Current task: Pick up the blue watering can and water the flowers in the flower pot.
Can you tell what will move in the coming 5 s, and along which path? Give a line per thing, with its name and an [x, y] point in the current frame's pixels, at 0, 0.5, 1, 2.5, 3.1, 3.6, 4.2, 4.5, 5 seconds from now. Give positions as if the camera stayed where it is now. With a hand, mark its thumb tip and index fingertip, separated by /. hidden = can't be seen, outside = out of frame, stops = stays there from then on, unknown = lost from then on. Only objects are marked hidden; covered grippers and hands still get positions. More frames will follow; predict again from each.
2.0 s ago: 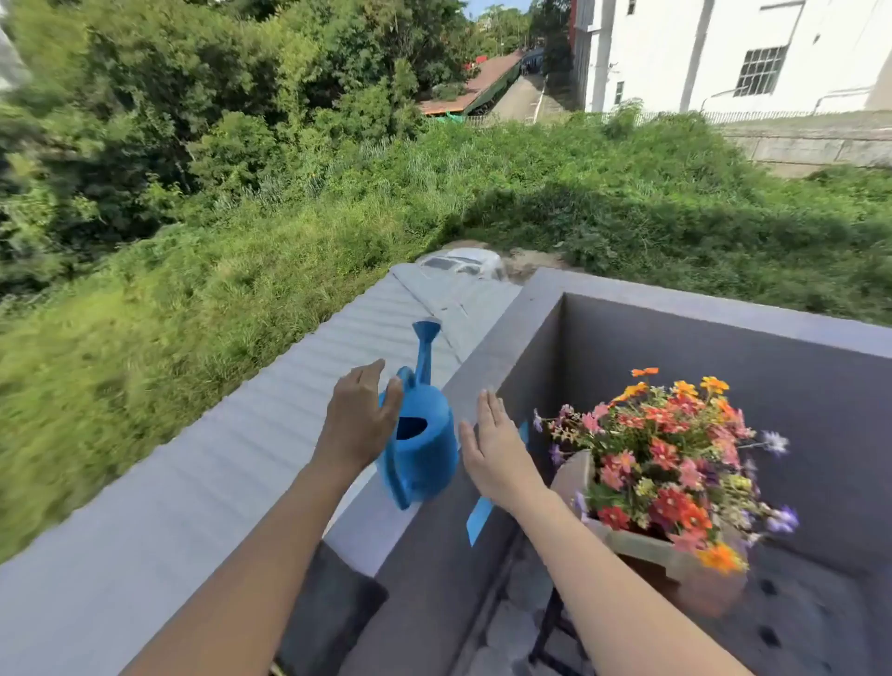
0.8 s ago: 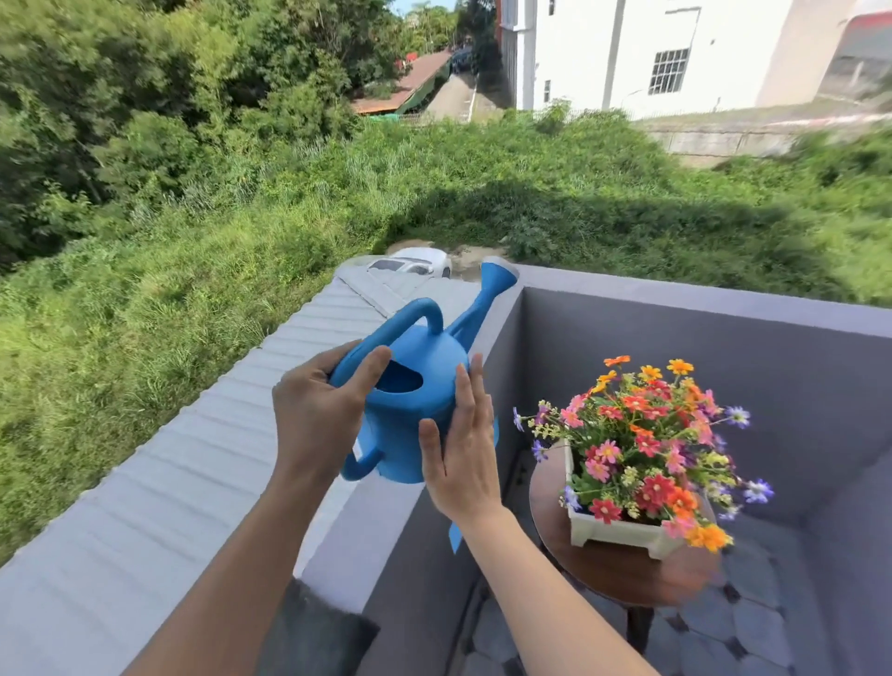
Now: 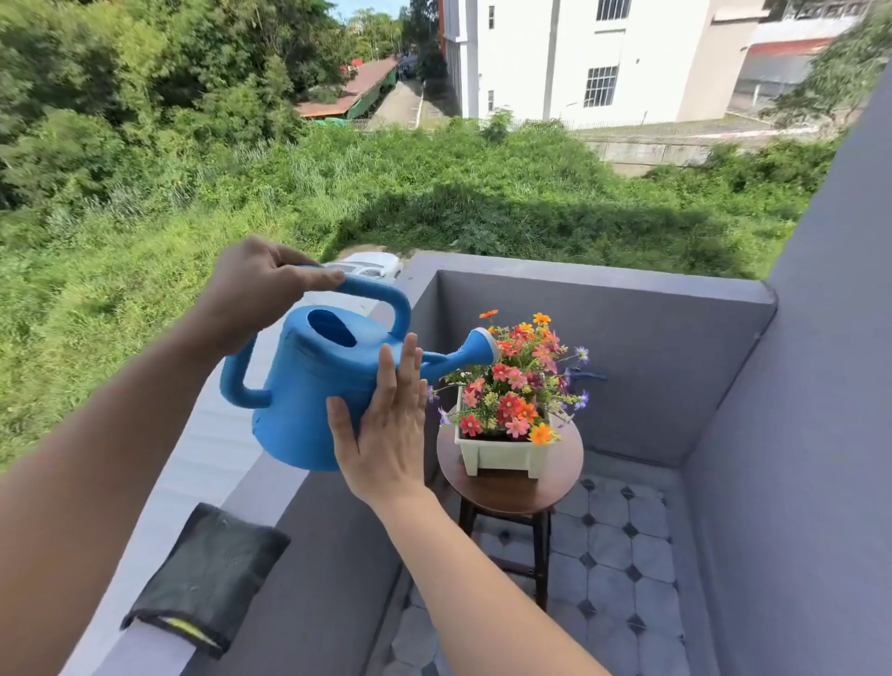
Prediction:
blue watering can: [328, 381] [301, 360] [317, 341] [307, 312] [339, 306] [337, 344] [275, 314] [293, 327] [293, 298]
left hand: [341, 267]/[334, 274] [352, 244]/[339, 251] [391, 230]/[375, 242] [389, 213]/[353, 211] [402, 193]/[370, 196] [408, 232]/[372, 233] [361, 211]/[329, 219] [384, 226]/[349, 225] [356, 193]/[319, 193]
right hand: [337, 393]/[382, 341] [315, 374]/[367, 318] [338, 352]/[389, 305] [338, 313]/[398, 279] [373, 301]/[422, 258] [365, 338]/[421, 296] [307, 311]/[375, 275] [323, 325]/[391, 287] [333, 294]/[383, 251]

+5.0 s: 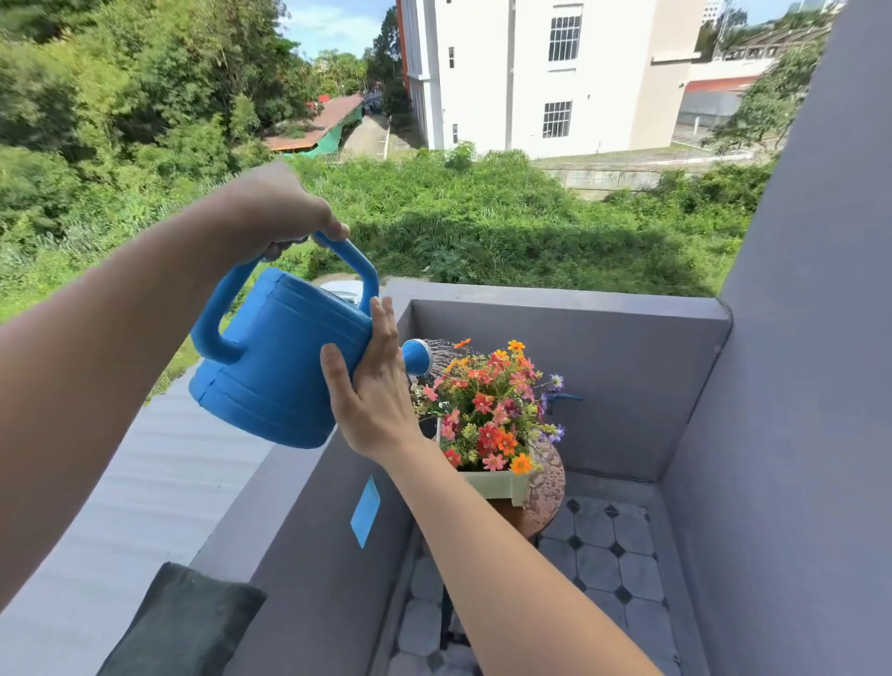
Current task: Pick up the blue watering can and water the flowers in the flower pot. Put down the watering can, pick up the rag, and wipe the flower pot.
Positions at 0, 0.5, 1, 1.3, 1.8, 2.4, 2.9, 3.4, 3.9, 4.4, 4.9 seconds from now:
blue watering can: [283, 354] [314, 363] [311, 340] [317, 364] [301, 336] [317, 398] [315, 413] [285, 439] stops
dark gray and yellow rag: [184, 623] [184, 623] [184, 623] [184, 623] [184, 623] [184, 623] [184, 623] [184, 623] [184, 623] [184, 623] [204, 659]
left hand: [345, 238]/[308, 240] [397, 256]/[362, 258] [389, 239]/[361, 238] [405, 264]/[377, 261] [380, 227]/[352, 227] [326, 290]/[314, 302] [273, 349]/[278, 356] [242, 406]/[249, 406] [251, 413]/[249, 416] [198, 568]/[165, 575] [216, 590]/[191, 631]
right hand: [325, 345]/[375, 295] [353, 356]/[410, 312] [354, 331]/[406, 293] [358, 357]/[415, 318] [340, 324]/[395, 284] [329, 374]/[387, 331] [314, 403]/[362, 358] [289, 423]/[319, 388] [292, 427]/[318, 392] [246, 572]/[291, 540] [255, 581]/[279, 597]

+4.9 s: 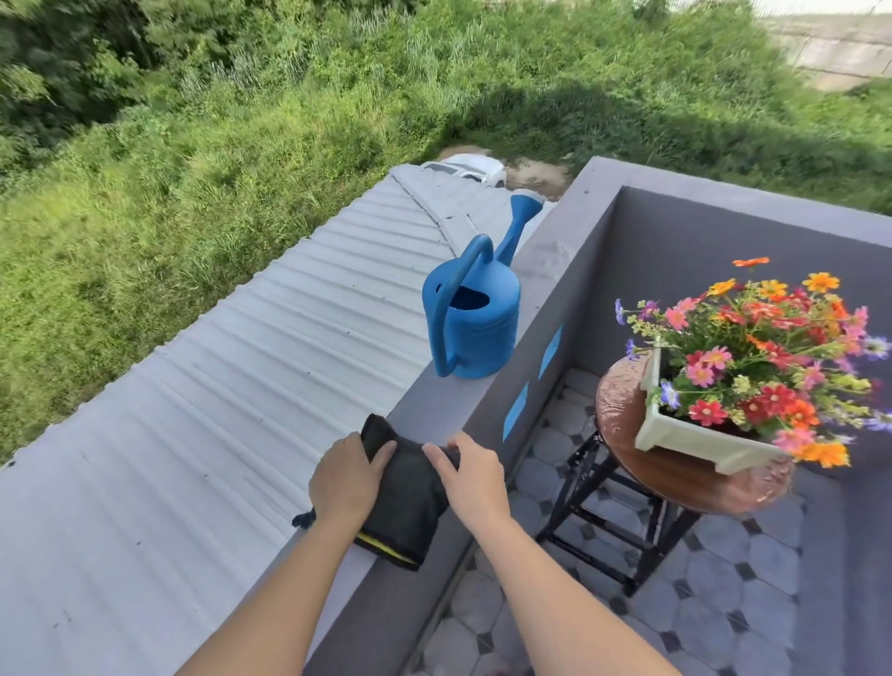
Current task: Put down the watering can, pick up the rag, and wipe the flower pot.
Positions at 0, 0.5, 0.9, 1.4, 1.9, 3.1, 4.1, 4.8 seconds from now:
dark gray and yellow rag: [401, 496] [619, 456] [649, 410] [663, 406] [697, 362] [710, 383] [700, 333] [705, 377]
white pot of colorful flowers: [736, 387] [736, 387] [722, 369] [730, 359] [742, 331] [735, 337] [739, 324] [734, 336]
left hand: [395, 432]/[370, 457] [571, 396]/[561, 409] [648, 425]/[622, 395] [671, 403]/[648, 385] [695, 376]/[662, 343] [673, 401]/[706, 388] [655, 348]/[668, 318] [695, 395]/[664, 371]
right hand: [435, 438]/[451, 459] [648, 439]/[655, 434] [717, 440]/[766, 432] [731, 425]/[768, 413] [745, 390]/[779, 378] [748, 392]/[776, 373] [747, 381]/[769, 360] [754, 389]/[771, 369]

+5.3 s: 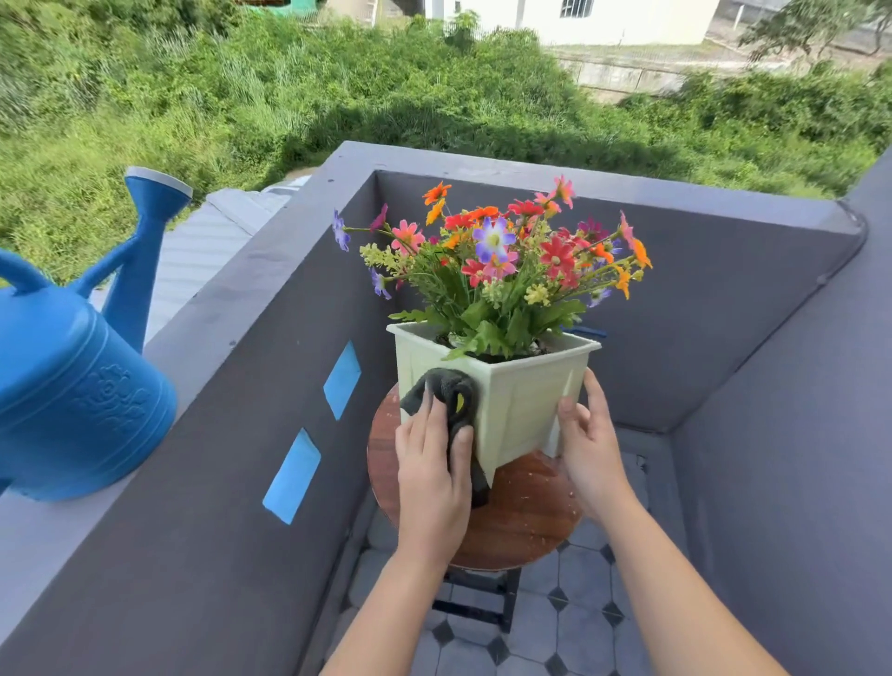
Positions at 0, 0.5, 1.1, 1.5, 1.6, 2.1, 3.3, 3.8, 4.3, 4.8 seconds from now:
dark gray and yellow rag: [449, 407] [445, 370] [400, 375] [418, 381] [422, 370] [478, 364] [443, 410] [446, 436] [437, 419] [433, 359]
white pot of colorful flowers: [495, 346] [510, 344] [498, 339] [517, 351] [522, 357] [529, 353] [524, 342] [507, 349] [510, 364] [528, 332]
left hand: [463, 421]/[441, 388] [450, 383]/[431, 339] [424, 374]/[414, 365] [440, 380]/[421, 366] [433, 379]/[415, 360] [479, 367]/[474, 345] [436, 418]/[458, 383] [442, 413]/[432, 380] [427, 390]/[421, 359] [425, 346]/[416, 311]
right hand: [561, 394]/[577, 360] [570, 389]/[589, 358] [565, 379]/[578, 352] [518, 410]/[557, 377] [518, 421]/[550, 386] [521, 414]/[541, 380] [535, 396]/[546, 372] [554, 395]/[553, 376] [574, 411]/[567, 394] [595, 395]/[588, 383]

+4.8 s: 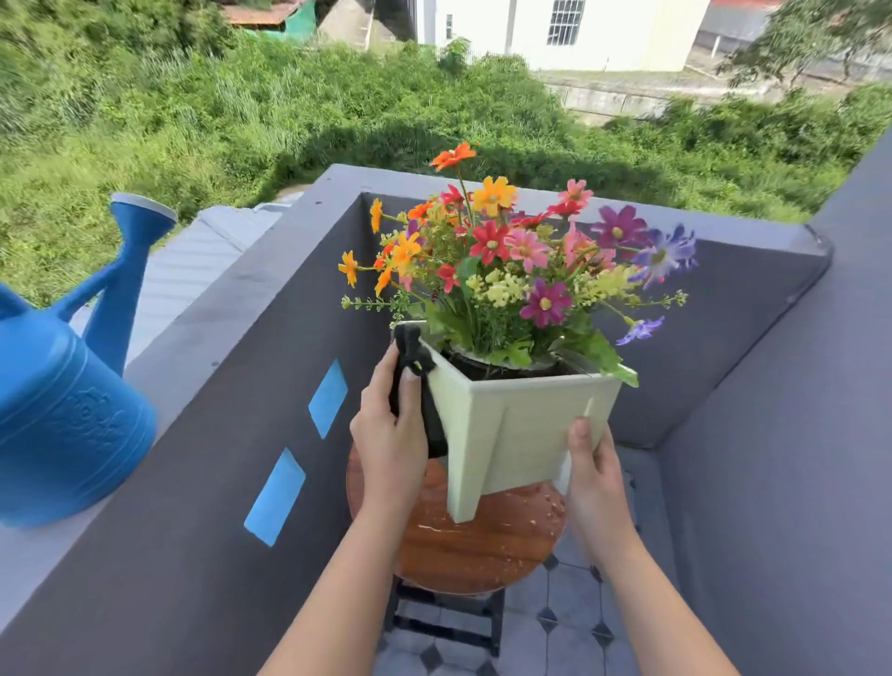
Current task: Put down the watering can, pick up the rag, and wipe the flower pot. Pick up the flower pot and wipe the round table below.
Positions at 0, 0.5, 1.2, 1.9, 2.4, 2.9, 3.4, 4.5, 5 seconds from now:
dark gray and yellow rag: [417, 383] [388, 344] [324, 380] [373, 344] [372, 368] [347, 354] [398, 484] [451, 500] [455, 485]
white pot of colorful flowers: [509, 357] [506, 318] [437, 279] [504, 284] [509, 318] [506, 305] [539, 263] [593, 251] [564, 244]
left hand: [409, 371]/[401, 337] [383, 336]/[371, 311] [360, 362]/[342, 341] [362, 346]/[355, 297] [334, 304]/[352, 278] [319, 295]/[335, 262] [378, 354]/[409, 338] [482, 546]/[463, 550] [500, 555]/[534, 524]
right hand: [574, 418]/[568, 406] [585, 398]/[567, 377] [524, 373]/[529, 338] [541, 402]/[504, 368] [606, 469]/[541, 417] [604, 469]/[527, 424] [565, 420]/[548, 360] [601, 336]/[609, 317] [578, 315]/[575, 301]

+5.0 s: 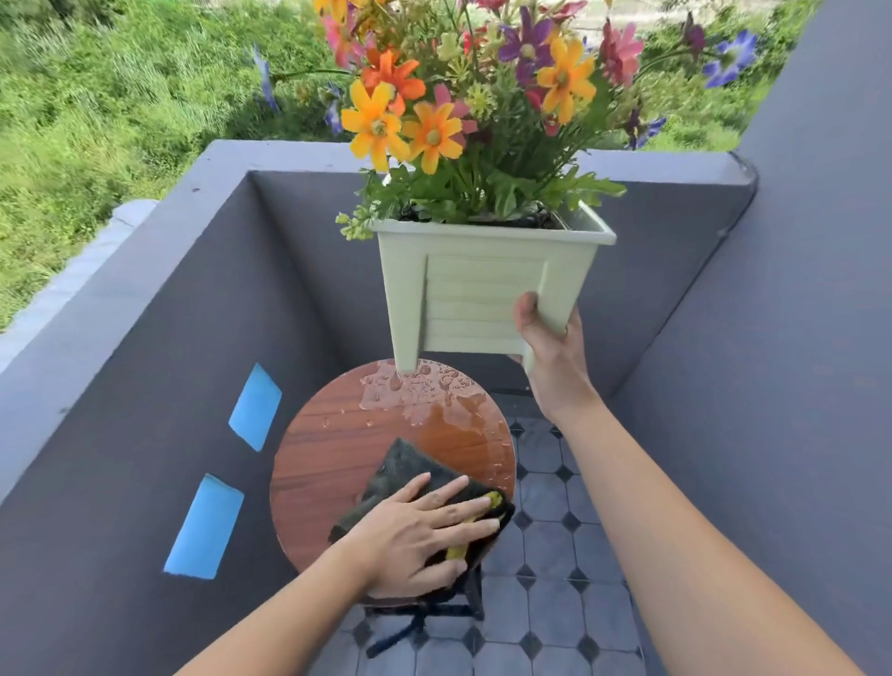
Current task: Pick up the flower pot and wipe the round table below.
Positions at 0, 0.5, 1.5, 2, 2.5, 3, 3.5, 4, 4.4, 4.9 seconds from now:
dark gray and yellow rag: [413, 488] [437, 436] [328, 444] [340, 435] [493, 488] [343, 474] [317, 446] [445, 497] [468, 504] [453, 497]
white pot of colorful flowers: [488, 209] [497, 205] [480, 208] [475, 186] [504, 169] [530, 149] [580, 144] [591, 156] [608, 163] [625, 168]
left hand: [467, 555]/[501, 514] [499, 428]/[490, 386] [341, 442]/[314, 416] [330, 390]/[321, 390] [512, 513]/[493, 498] [354, 494]/[348, 481] [357, 420]/[330, 405] [372, 445]/[366, 406] [485, 464]/[466, 433] [462, 491]/[466, 471]
right hand: [511, 293]/[513, 272] [523, 284]/[532, 267] [510, 304]/[522, 275] [508, 280]/[522, 257] [534, 263]/[546, 240] [555, 235]/[568, 216] [609, 228]/[613, 211] [620, 238]/[620, 221] [627, 246]/[633, 224] [650, 256]/[643, 241]

